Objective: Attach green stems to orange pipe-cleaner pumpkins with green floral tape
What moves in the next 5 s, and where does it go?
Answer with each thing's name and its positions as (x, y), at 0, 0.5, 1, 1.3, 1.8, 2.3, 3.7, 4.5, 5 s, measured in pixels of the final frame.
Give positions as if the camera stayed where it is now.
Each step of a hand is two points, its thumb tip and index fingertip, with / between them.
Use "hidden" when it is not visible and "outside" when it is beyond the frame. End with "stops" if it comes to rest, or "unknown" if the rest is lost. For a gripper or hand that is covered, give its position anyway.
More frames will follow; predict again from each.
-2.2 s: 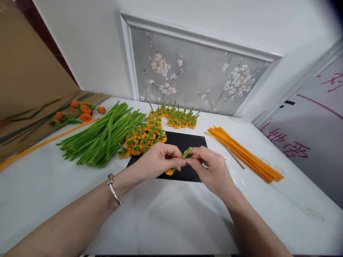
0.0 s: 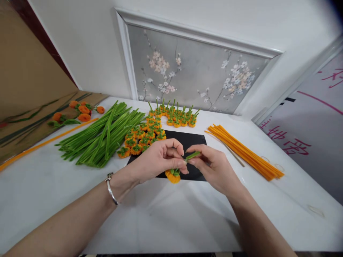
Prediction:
orange pipe-cleaner pumpkin with green stem: (173, 175) (170, 176) (166, 176) (168, 174) (168, 176) (170, 175) (169, 177) (168, 174) (165, 176)
left hand: (188, 163)/(181, 158) (188, 169)/(183, 169) (189, 165)/(183, 170) (189, 163)/(181, 171) (188, 159)/(178, 175) (188, 166)/(186, 169) (188, 158)/(182, 167) (189, 158)/(184, 170) (189, 165)/(185, 165)
right hand: (191, 159)/(186, 154) (189, 162)/(184, 168) (188, 161)/(183, 153) (192, 159)/(186, 161) (194, 159)/(185, 165) (192, 159)/(186, 164) (190, 159)/(184, 148) (190, 155)/(188, 160) (190, 160)/(186, 153)

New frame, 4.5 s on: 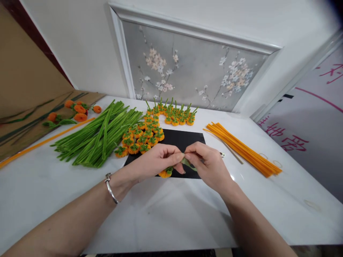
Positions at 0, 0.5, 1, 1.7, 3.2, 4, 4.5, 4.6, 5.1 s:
orange pipe-cleaner pumpkin with green stem: (166, 173) (162, 175) (161, 174) hidden (167, 173) (161, 178) stops
left hand: (186, 156)/(182, 169) (186, 163)/(183, 164) (185, 159)/(180, 164) (184, 161)/(180, 162) (183, 164)/(185, 153) (186, 167)/(179, 164) (186, 159)/(178, 165) (185, 158)/(178, 165) (185, 155)/(180, 171)
right hand: (188, 153)/(186, 158) (188, 158)/(183, 152) (184, 159)/(180, 151) (188, 155)/(183, 161) (188, 155)/(182, 160) (187, 158)/(177, 159) (188, 157)/(178, 151) (188, 157)/(178, 152) (189, 155)/(184, 163)

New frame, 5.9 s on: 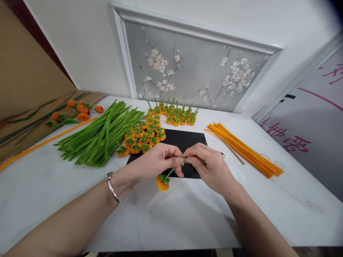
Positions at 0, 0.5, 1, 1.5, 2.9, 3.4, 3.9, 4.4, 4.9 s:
orange pipe-cleaner pumpkin with green stem: (163, 182) (163, 176) (160, 179) (163, 182) (161, 180) (164, 182) (159, 172) (164, 177) (166, 174)
metal thread snips: (223, 155) (223, 155) (223, 155) (223, 155) (223, 155) (223, 155) (223, 155) (211, 147) (181, 162)
left hand: (186, 161)/(182, 168) (188, 158)/(185, 165) (186, 162)/(181, 166) (187, 158)/(181, 169) (187, 158)/(183, 168) (189, 166)/(183, 172) (183, 155)/(178, 162) (181, 155)/(178, 158) (180, 148)/(175, 153)
right hand: (190, 156)/(183, 159) (191, 156)/(185, 164) (188, 161)/(184, 157) (189, 159)/(186, 156) (190, 156)/(184, 159) (189, 158)/(185, 163) (214, 139)/(211, 133) (215, 149)/(211, 148) (189, 161)/(184, 176)

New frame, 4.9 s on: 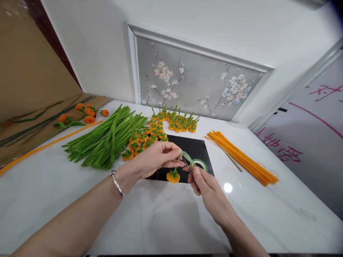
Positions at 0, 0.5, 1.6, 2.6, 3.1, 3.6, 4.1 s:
orange pipe-cleaner pumpkin with green stem: (173, 176) (174, 181) (175, 179) (167, 176) (172, 172) (172, 177) (166, 193)
metal thread snips: (188, 166) (188, 166) (211, 153) hidden hidden hidden hidden
left hand: (187, 153)/(182, 158) (188, 157)/(184, 158) (189, 162)/(184, 159) (181, 156)/(182, 158) (187, 157)/(185, 150) (192, 164)/(187, 150) (192, 170)/(190, 156)
right hand: (194, 166)/(188, 180) (192, 170)/(183, 164) (211, 154)/(209, 155) (180, 153)/(184, 157) (185, 155)/(188, 157) (188, 157)/(189, 159) (190, 165)/(190, 169)

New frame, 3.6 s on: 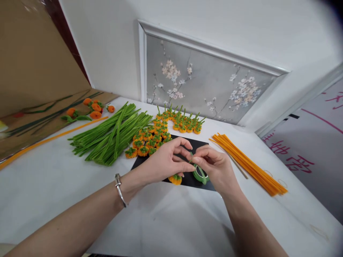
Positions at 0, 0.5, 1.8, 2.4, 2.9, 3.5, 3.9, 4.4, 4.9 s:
orange pipe-cleaner pumpkin with green stem: (175, 178) (168, 195) (171, 189) (178, 185) (180, 186) (179, 185) (179, 184) (180, 193) (175, 191)
left hand: (197, 166)/(192, 152) (198, 173)/(195, 158) (197, 167)/(198, 154) (196, 172)/(197, 155) (198, 175)/(201, 150) (197, 168)/(198, 150) (195, 166)/(198, 148) (197, 170)/(200, 154) (196, 170)/(201, 154)
right hand: (193, 159)/(194, 161) (195, 167)/(195, 171) (206, 156)/(195, 154) (195, 161)/(192, 166) (196, 160)/(197, 168) (196, 157)/(192, 163) (201, 151)/(191, 150) (197, 159)/(191, 167) (197, 158)/(188, 159)

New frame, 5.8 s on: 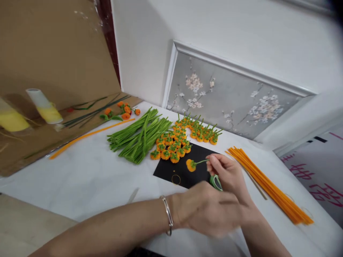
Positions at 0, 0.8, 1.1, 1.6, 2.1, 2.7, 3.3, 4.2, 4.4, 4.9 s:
orange pipe-cleaner pumpkin with green stem: (192, 165) (152, 161) stops
orange pipe-cleaner pumpkin with green stem: hidden hidden hidden hidden hidden hidden hidden (209, 141) (209, 145) (217, 153)
left hand: (237, 224)/(247, 224) (230, 245)/(217, 248) (231, 225)/(219, 226) (217, 174)/(220, 167) (209, 170)/(210, 160) (209, 176)/(216, 172) (209, 178)/(216, 174) (207, 169)/(212, 164) (206, 168)/(212, 163) (204, 158)/(207, 156)
right hand: (210, 157)/(207, 160) (158, 150)/(151, 154) (172, 147)/(167, 130) (242, 137)/(229, 130) (192, 120)/(188, 116) (185, 119)/(182, 113) (178, 119)/(179, 116) (213, 134)/(207, 135) (212, 137)/(205, 136) (224, 144)/(218, 134)

